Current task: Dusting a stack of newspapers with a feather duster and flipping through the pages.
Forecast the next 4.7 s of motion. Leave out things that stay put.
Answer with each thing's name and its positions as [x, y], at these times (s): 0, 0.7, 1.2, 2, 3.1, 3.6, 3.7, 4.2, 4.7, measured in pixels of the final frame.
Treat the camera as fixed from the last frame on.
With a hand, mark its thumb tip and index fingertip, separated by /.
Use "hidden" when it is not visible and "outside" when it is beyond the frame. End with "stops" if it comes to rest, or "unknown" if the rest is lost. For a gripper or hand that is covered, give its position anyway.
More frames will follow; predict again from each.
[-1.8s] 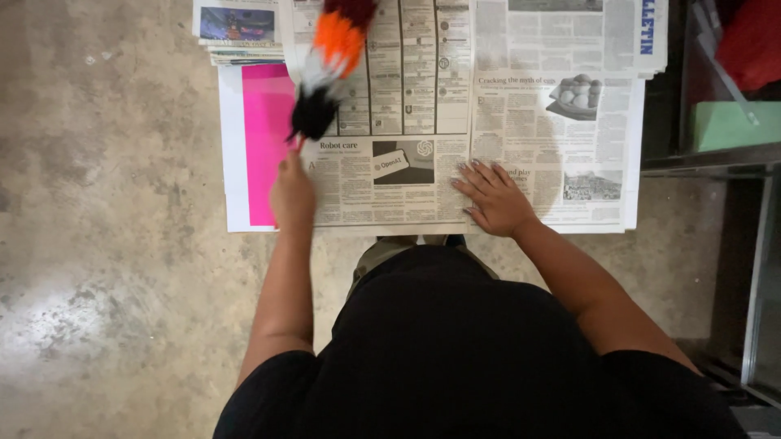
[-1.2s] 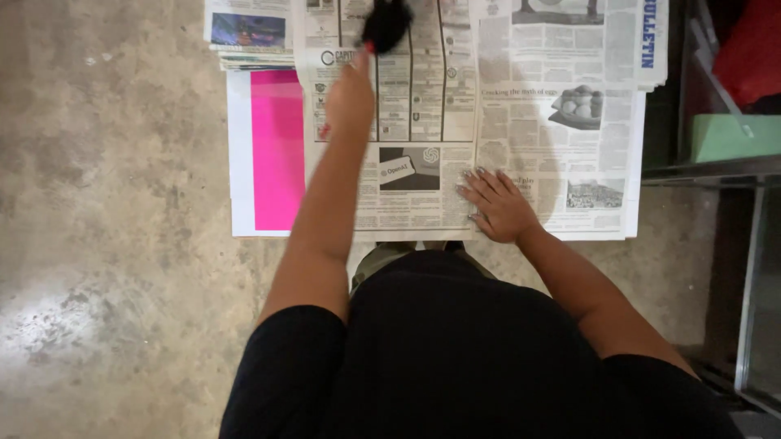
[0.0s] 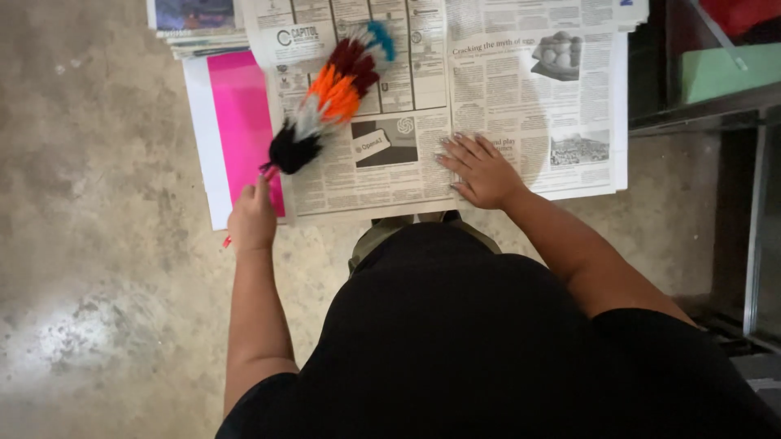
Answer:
multicolored feather duster: [315, 117] [271, 125] stops
Business newspaper section: [447, 98] [447, 98] [448, 123] [458, 128] [391, 133] [402, 110] [410, 100] [430, 90] [474, 68]
left hand: [260, 191]/[262, 177] [278, 206]/[271, 209] [442, 179]/[446, 147] [454, 201]/[458, 162] [312, 115]/[307, 118] [320, 133]/[316, 128] [326, 138]/[322, 130] [344, 63]/[319, 60] [380, 40]/[359, 11]
right hand: [449, 184]/[438, 157] [490, 168]/[486, 143] [613, 158]/[634, 157] [632, 155]/[638, 154] [466, 124]/[460, 103] [489, 51]/[478, 56] [491, 45]/[486, 43] [500, 53]/[509, 30] [557, 20]/outside

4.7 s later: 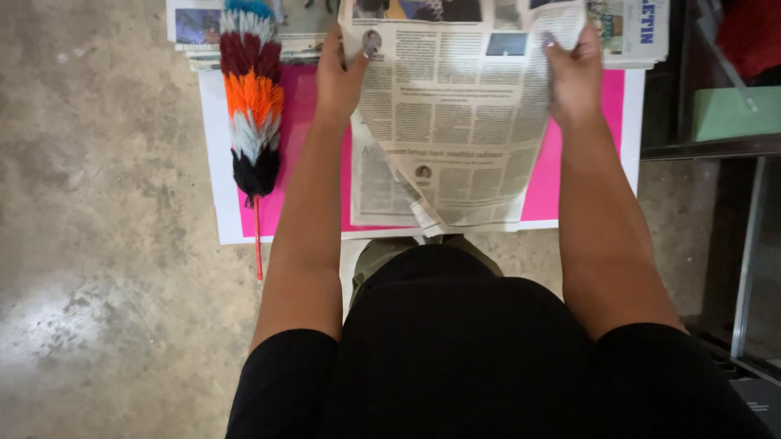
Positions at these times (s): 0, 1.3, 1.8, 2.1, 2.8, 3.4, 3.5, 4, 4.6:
multicolored feather duster: [254, 132] [254, 132] [254, 132] [280, 134] [458, 126] [518, 143] [510, 157] [493, 181] [444, 196]
Business newspaper section: [454, 93] [488, 104] [460, 166] stops
left hand: [368, 54]/[349, 23] [442, 224]/[449, 185] [264, 176]/[214, 169] [296, 188]/[276, 180] [463, 186]/[451, 177] [404, 204]/[399, 171] [401, 202]/[394, 169] [398, 198]/[391, 165] [393, 198]/[387, 164]
right hand: [547, 43]/[565, 10] [499, 154]/[526, 120] [473, 185]/[488, 150] [473, 187]/[484, 154] [479, 187]/[463, 194] [523, 211]/[522, 203] [518, 230]/[519, 222] [515, 248]/[518, 242] [503, 239]/[503, 241]

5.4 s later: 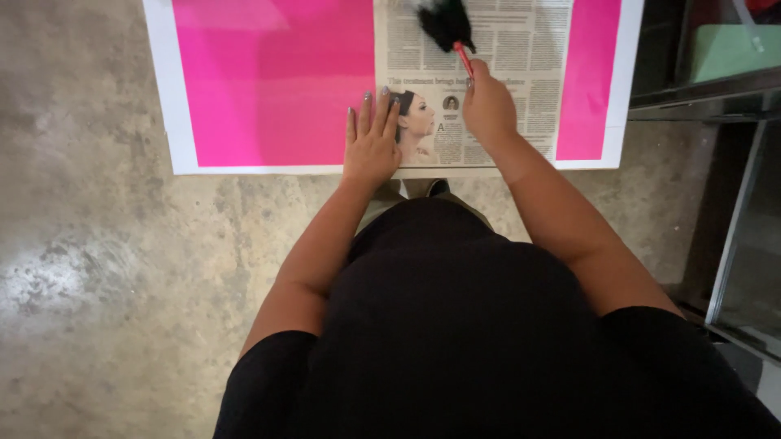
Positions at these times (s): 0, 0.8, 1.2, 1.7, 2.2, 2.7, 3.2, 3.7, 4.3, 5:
multicolored feather duster: [444, 21] [573, 15] [578, 28] outside outside outside [489, 69] [549, 86] [493, 141] [323, 40]
left hand: [392, 145]/[391, 102] [395, 140]/[390, 104] [395, 137]/[391, 104] [395, 140]/[391, 106] [396, 129]/[393, 106] [389, 132]/[391, 107] [388, 133]/[393, 105] [386, 134]/[390, 104] [385, 135]/[394, 99] [383, 106]/[389, 116]
right hand: [474, 89]/[472, 64] [574, 68]/[578, 45] [573, 70]/[580, 51] [479, 50]/[487, 21] [476, 85]/[474, 68] [571, 62]/[581, 44] [528, 167]/[523, 142] [554, 189]/[558, 167] [551, 214]/[550, 194] [410, 155]/[409, 141]

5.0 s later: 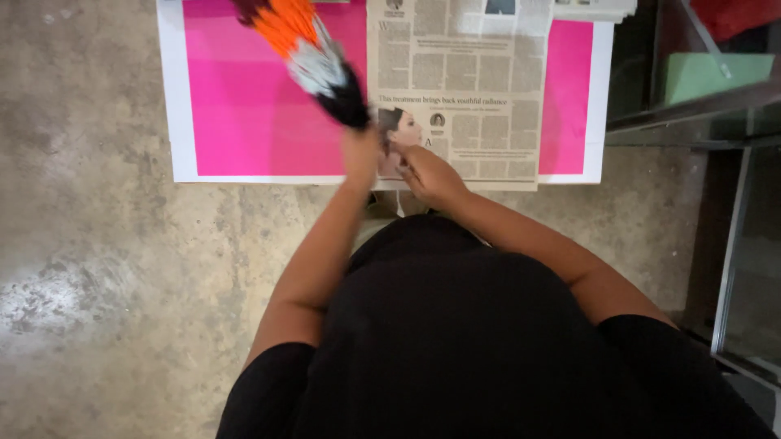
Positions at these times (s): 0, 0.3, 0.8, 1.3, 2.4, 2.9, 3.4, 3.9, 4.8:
multicolored feather duster: [316, 63] [261, 53] [256, 63] [256, 63] [256, 63] [256, 63] [256, 63] [256, 63] [253, 76]
Business newspaper section: [458, 73] [458, 73] [471, 40] [481, 28] [433, 108] [443, 60] outside outside outside
left hand: [373, 125]/[379, 135] [290, 127]/[270, 108] [417, 151]/[411, 113] [419, 159]/[414, 119] [365, 106]/[345, 72] [407, 49]/[414, 6] [429, 16]/[435, 18] [476, 10]/outside [274, 124]/[250, 121]
right hand: [399, 170]/[398, 158] [477, 97]/[471, 84] [552, 5]/outside outside [514, 86]/[529, 80] [538, 55]/[553, 18] [574, 79]/[578, 87] [622, 19]/[630, 9] outside

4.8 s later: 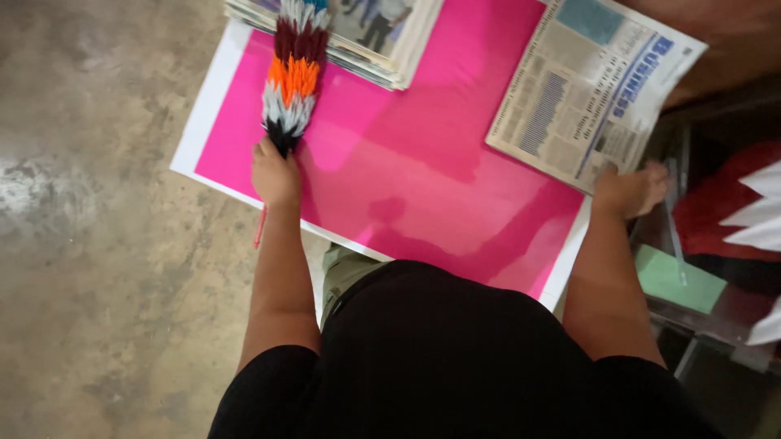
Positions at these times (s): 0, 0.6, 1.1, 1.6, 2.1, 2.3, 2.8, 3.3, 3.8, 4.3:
multicolored feather duster: [288, 110] [260, 116] [225, 117] [242, 90] [258, 68] [258, 68] [258, 68] [258, 68] [337, 80] [419, 113]
Manila Bulletin newspaper with group photo: [354, 19] [354, 19] [356, 14] [386, 59] [396, 118] [402, 122] [404, 175] [407, 170] [411, 164] [411, 164]
left hand: [288, 153]/[269, 142] [262, 165]/[248, 141] [234, 165]/[223, 144] [247, 131]/[236, 117] [332, 137]/[318, 97] [338, 132]/[320, 107] [317, 182]/[322, 170] [268, 127]/[232, 87] [307, 155]/[306, 135] [366, 185]/[364, 155]
right hand: [617, 169]/[646, 164] [356, 68]/[358, 30] [388, 62]/[383, 58] [434, 118]/[448, 125] [443, 194]/[452, 191] [455, 186]/[474, 183] [467, 231]/[474, 228] [470, 215]/[481, 206] [440, 210]/[453, 197] [405, 217]/[406, 207]

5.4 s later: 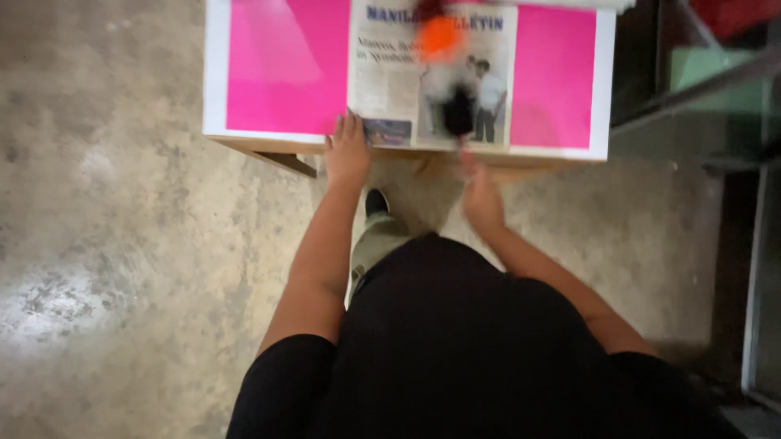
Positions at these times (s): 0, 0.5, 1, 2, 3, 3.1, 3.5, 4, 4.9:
multicolored feather duster: [449, 76] [531, 85] [477, 82] [470, 72] [496, 73] [534, 80] [585, 107] [579, 129] [457, 96]
Manila Bulletin newspaper with group photo: [427, 76] [427, 76] [427, 76] [427, 76] [427, 76] [420, 82] [453, 96] [427, 96] [418, 93]
left hand: [368, 145]/[357, 117] [379, 141]/[368, 114] [383, 161]/[385, 130] [351, 172]/[345, 135] [352, 159]/[359, 117] [356, 154]/[365, 136] [346, 56]/[356, 59] [352, 57]/[360, 24] [375, 139]/[363, 101]
right hand: [468, 183]/[468, 167] [531, 188]/[537, 174] [498, 184]/[505, 174] [481, 185]/[487, 160] [507, 186]/[510, 176] [533, 191]/[530, 181] [551, 214]/[551, 204] [541, 228]/[541, 220] [466, 198]/[469, 190]

